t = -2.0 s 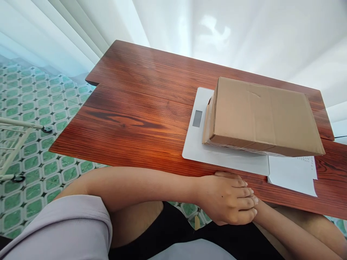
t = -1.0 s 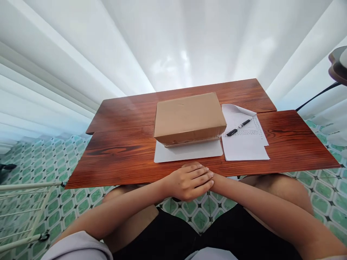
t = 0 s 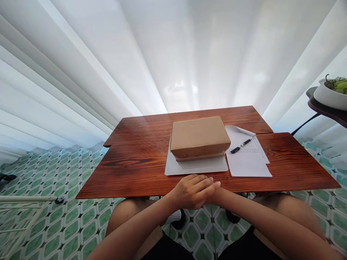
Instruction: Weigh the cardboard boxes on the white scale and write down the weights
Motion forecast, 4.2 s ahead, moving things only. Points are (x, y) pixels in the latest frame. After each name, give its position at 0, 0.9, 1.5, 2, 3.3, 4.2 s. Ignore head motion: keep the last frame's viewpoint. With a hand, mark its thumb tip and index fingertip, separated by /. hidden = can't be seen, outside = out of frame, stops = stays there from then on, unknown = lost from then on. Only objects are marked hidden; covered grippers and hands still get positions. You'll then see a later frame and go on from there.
brown cardboard box: (200, 137) (200, 137) (200, 138) (197, 138) (141, 143) (141, 144)
left hand: (205, 191)/(219, 184) (166, 144)/(163, 131) (176, 143)/(173, 134) (171, 142)/(169, 132) (107, 149)/(110, 145) (101, 155)/(90, 144)
right hand: (198, 178)/(202, 170) (223, 136)/(228, 121) (222, 135)/(225, 130) (218, 138)/(224, 130) (149, 147)/(154, 133) (151, 149)/(158, 132)

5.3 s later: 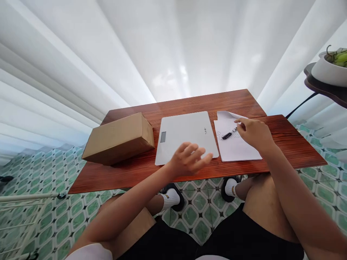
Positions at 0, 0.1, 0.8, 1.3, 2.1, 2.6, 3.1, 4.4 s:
black pen: (230, 134) (230, 134) (229, 124) (241, 133) (241, 134) (242, 134) (241, 134) (233, 127)
left hand: (202, 156)/(211, 159) (226, 164)/(230, 166) (248, 173)/(250, 171) (245, 171)/(248, 172) stops
right hand: (240, 126)/(236, 122) (240, 129)/(236, 124) (234, 127)/(226, 123) (227, 127)/(225, 131) (224, 132)/(231, 139) (225, 132)/(231, 138) (225, 132)/(231, 139) (242, 127)/(240, 122)

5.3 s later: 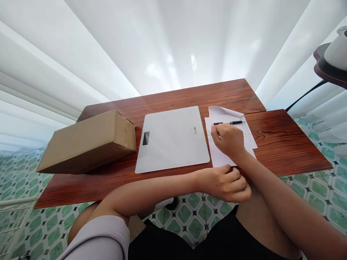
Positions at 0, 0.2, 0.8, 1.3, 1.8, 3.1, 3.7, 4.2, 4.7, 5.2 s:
brown cardboard box: (89, 142) (89, 142) (89, 142) (89, 142) (89, 142) (87, 142) (98, 118) (154, 112) (171, 122) (172, 126)
left hand: (245, 190)/(245, 186) (237, 195)/(237, 188) (152, 167)/(160, 164) (124, 170)/(133, 164) (61, 164)/(71, 154) (36, 157)/(42, 150) (24, 148)/(32, 127) (85, 137)/(113, 119) (121, 142)/(130, 126) (127, 145)/(133, 130)
right hand: (213, 127)/(220, 139) (213, 128)/(220, 140) (212, 129)/(219, 141) (218, 127)/(225, 137) (201, 133)/(208, 141) (103, 140)/(110, 131) (136, 125)/(139, 113) (197, 122)/(188, 113) (211, 127)/(213, 137) (208, 130)/(213, 139)

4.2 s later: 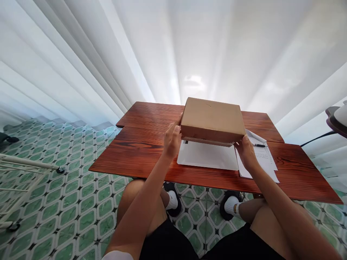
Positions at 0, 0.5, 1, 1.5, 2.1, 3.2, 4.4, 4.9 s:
brown cardboard box: (212, 121) (219, 131) (218, 134) (217, 134) (218, 134) (220, 134) stops
left hand: (176, 126)/(185, 118) (191, 135)/(192, 126) (191, 138)/(191, 129) (191, 143)/(190, 130) (204, 155)/(191, 133) (196, 158)/(187, 140) (222, 196)/(232, 188) (220, 189)/(229, 178)
right hand: (243, 135)/(234, 128) (252, 141)/(247, 150) (249, 143)/(246, 151) (233, 152)/(239, 137) (227, 156)/(237, 144) (253, 160)/(254, 143) (211, 177)/(216, 173) unknown

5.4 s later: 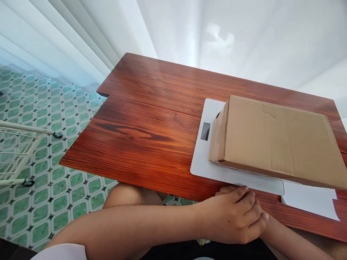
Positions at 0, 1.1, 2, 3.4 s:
left hand: (255, 227)/(265, 216) (258, 229)/(266, 216) (258, 234)/(265, 216) (257, 232)/(266, 218)

